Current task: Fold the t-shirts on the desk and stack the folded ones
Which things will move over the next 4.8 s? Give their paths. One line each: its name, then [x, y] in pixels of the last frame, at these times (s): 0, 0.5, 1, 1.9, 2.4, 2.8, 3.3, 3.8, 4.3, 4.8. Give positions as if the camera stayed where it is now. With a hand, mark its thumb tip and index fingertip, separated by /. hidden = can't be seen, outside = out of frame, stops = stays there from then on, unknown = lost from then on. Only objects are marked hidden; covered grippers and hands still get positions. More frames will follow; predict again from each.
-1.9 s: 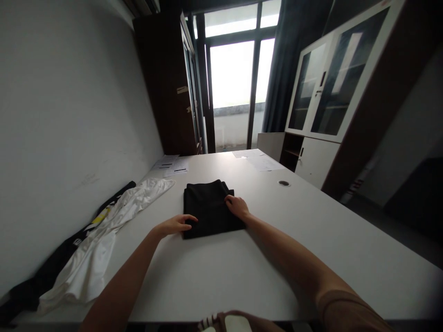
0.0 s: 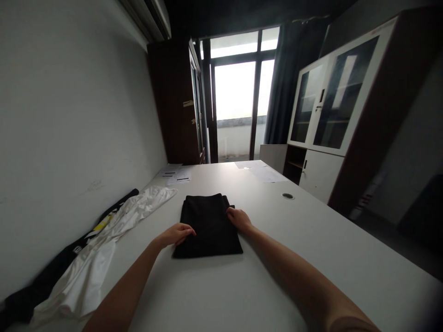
plain black t-shirt: [207, 226] [208, 224] [207, 222] [206, 222] [208, 222] [210, 231] [213, 237] stops
left hand: [194, 230]/[194, 236] [200, 233]/[204, 234] [207, 244]/[212, 234] [216, 260]/[222, 241] [219, 253]/[226, 246] [229, 269]/[237, 261] [217, 230]/[216, 220] [199, 216]/[195, 209] [190, 215]/[187, 208] [204, 224]/[205, 215]
right hand: [229, 214]/[227, 214] [228, 215]/[226, 214] [228, 215]/[225, 214] [228, 215]/[226, 214] [228, 210]/[231, 211] [225, 211]/[224, 205] [220, 221]/[221, 211] [216, 220]/[217, 209] [215, 211]/[217, 204] [223, 228]/[220, 216]

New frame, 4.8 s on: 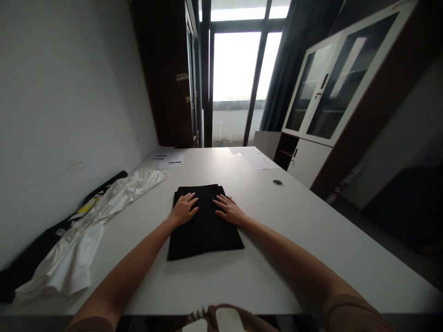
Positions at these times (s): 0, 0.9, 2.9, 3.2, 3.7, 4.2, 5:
plain black t-shirt: [204, 221] [202, 222] [202, 221] [201, 221] [202, 221] [219, 207] [273, 193]
left hand: [197, 207]/[198, 198] [181, 200]/[179, 193] [180, 199]/[180, 195] [179, 199]/[179, 196] [178, 198]/[179, 196] [179, 200]/[180, 198] [183, 202]/[184, 200]
right hand: [215, 211]/[213, 200] [197, 225]/[195, 212] [220, 212]/[222, 205] [216, 207]/[216, 197] [221, 206]/[213, 198] [238, 193]/[231, 188] [294, 191]/[299, 188]

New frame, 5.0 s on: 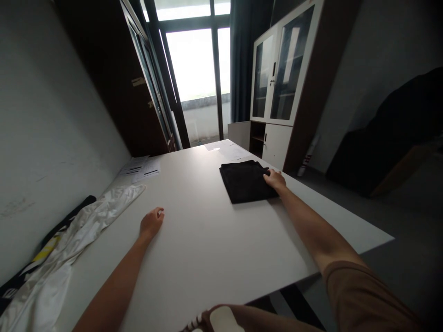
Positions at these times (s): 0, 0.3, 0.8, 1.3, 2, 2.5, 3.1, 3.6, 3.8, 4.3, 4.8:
white t-shirt: [68, 254] [68, 254] [68, 254] [68, 254] [68, 254] [68, 254] [68, 254] [68, 254] [64, 269] [78, 267] [139, 241]
left hand: [162, 213]/[163, 211] [162, 213]/[164, 211] [162, 214]/[164, 211] [162, 214]/[164, 211] [163, 216]/[165, 212] [158, 215]/[161, 213] [162, 215]/[164, 213] [130, 216]/[131, 214] [98, 232]/[92, 232] [120, 223]/[121, 223] [186, 222]/[187, 222]
right hand: [264, 175]/[268, 171] [263, 180]/[265, 175] [246, 176]/[248, 169] [235, 187]/[236, 182] [223, 194]/[221, 191] [222, 196]/[219, 193] stops

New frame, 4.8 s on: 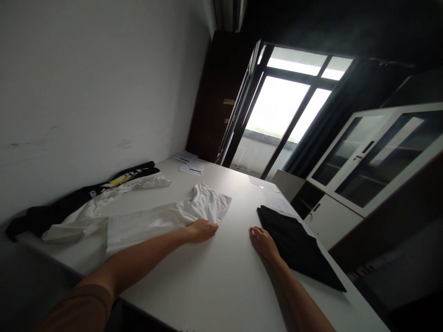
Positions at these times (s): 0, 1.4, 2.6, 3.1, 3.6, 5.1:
white t-shirt: [170, 219] [202, 239] [204, 252] [204, 251] [209, 244] [201, 215]
left hand: [214, 233]/[213, 233] [211, 255]/[231, 244] [187, 196]/[187, 199] [195, 212]/[196, 207] [180, 201]/[180, 195] [167, 192]/[168, 188]
right hand: [252, 234]/[250, 229] [233, 207]/[237, 203] [208, 193]/[205, 199] [220, 189]/[216, 191] [254, 206]/[253, 209] unknown

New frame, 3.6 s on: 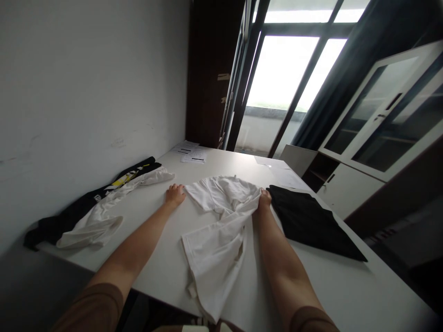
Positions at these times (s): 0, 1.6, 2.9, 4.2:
white t-shirt: [221, 231] [209, 204] [213, 210] [211, 215]
left hand: [185, 194]/[185, 188] [171, 186]/[171, 182] [196, 207]/[203, 199] [204, 204]/[202, 196]

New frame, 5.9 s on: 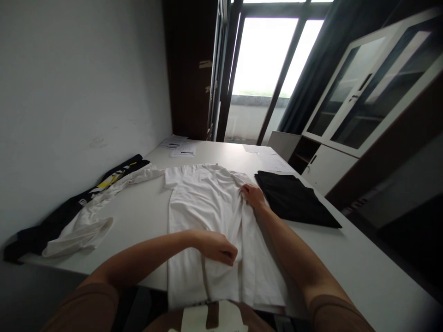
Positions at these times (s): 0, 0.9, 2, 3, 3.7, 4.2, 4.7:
white t-shirt: [213, 224] [209, 223] [204, 205] [198, 201] [211, 205] [216, 208] [225, 205]
left hand: [231, 264]/[227, 263] [199, 188]/[195, 182] [187, 171]/[183, 166] [228, 225]/[220, 222] [267, 253]/[273, 241] [268, 253]/[267, 235] [281, 272]/[285, 249]
right hand: [243, 188]/[241, 189] [232, 186]/[234, 180] [237, 173]/[245, 171] [250, 172]/[250, 173] [270, 165]/[269, 167] [261, 172]/[263, 172] unknown

